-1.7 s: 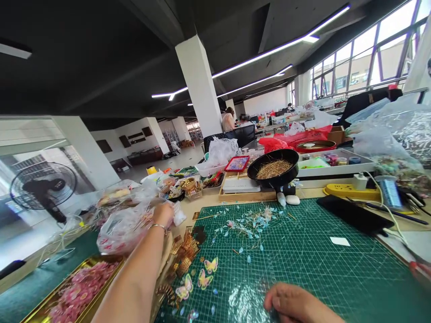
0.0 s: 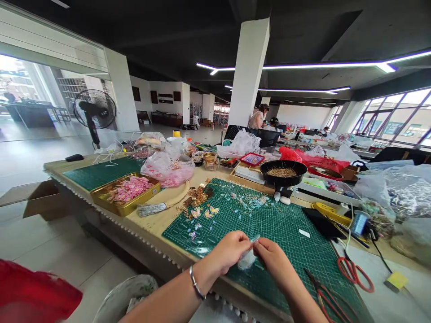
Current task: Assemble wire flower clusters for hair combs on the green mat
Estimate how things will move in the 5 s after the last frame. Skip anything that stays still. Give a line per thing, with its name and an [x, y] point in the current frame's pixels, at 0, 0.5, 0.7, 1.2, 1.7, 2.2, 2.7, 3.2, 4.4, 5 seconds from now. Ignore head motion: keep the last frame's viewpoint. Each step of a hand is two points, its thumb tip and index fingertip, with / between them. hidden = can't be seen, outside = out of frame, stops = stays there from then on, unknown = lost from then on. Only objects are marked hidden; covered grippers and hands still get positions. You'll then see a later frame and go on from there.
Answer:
small clear plastic bag: [247, 257] [248, 246] [250, 240] [244, 240] [247, 232] [247, 234] [250, 230] [246, 235] [248, 241] [252, 251]
left hand: [250, 246]/[248, 247] [254, 281]/[250, 223] [261, 262]/[257, 234] [260, 253]/[257, 245] [259, 241]/[256, 234] [260, 242]/[258, 233] [257, 241]/[252, 226] [260, 247]/[254, 228] [253, 236]/[251, 230] [254, 246]/[253, 246]
right hand: [254, 243]/[257, 256] [258, 245]/[263, 253] [257, 234]/[264, 244] [249, 214]/[242, 216] [252, 217]/[245, 216] [254, 223]/[238, 219] unknown

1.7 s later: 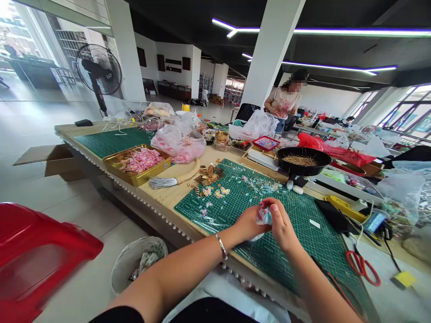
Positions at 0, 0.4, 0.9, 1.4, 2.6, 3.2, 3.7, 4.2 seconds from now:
small clear plastic bag: [264, 218] [261, 220] [265, 216] [259, 220] [262, 227] [265, 236] [265, 236] [266, 239]
left hand: [273, 228]/[269, 220] [275, 229]/[272, 220] [271, 227]/[266, 212] [274, 233]/[267, 215] [268, 222]/[266, 217] [268, 232]/[268, 232] [260, 228]/[261, 229] [256, 231]/[255, 234]

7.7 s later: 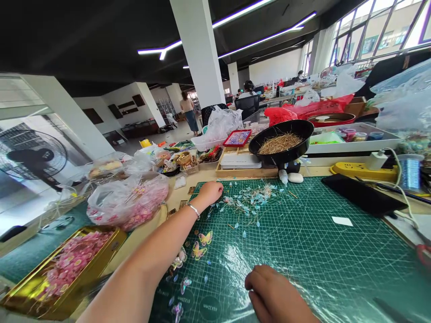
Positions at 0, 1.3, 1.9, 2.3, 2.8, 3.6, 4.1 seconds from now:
left hand: [220, 189]/[222, 192] [201, 228]/[210, 229] [212, 197]/[216, 197] [224, 191]/[226, 192] [231, 190]/[234, 190] [227, 183]/[230, 184] [226, 182]/[227, 183]

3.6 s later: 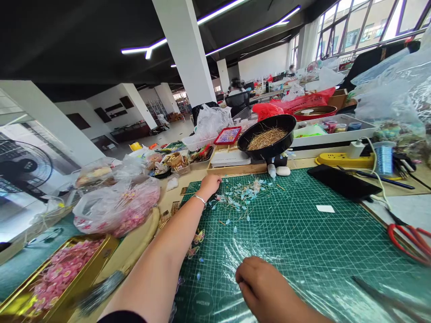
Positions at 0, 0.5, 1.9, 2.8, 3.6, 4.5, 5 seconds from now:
left hand: [218, 181]/[221, 182] [217, 180]/[219, 181] [230, 185]/[226, 186] [186, 239]/[190, 241] [193, 222]/[196, 224] [191, 223]/[195, 224] [219, 198]/[218, 200]

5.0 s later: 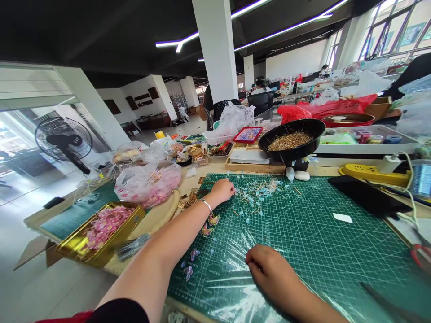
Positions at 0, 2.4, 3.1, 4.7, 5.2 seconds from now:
left hand: [234, 191]/[233, 192] [121, 189]/[119, 190] outside outside/[218, 301] outside/[227, 318]

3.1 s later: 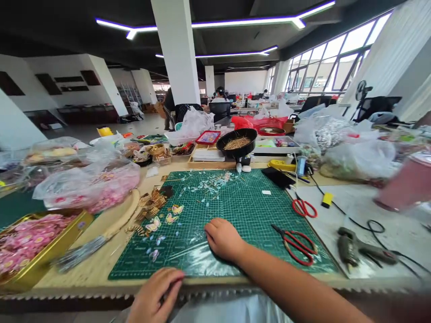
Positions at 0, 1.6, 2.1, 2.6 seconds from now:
left hand: [179, 286]/[185, 277] [183, 288]/[184, 267] [188, 292]/[191, 271] [192, 294]/[196, 269]

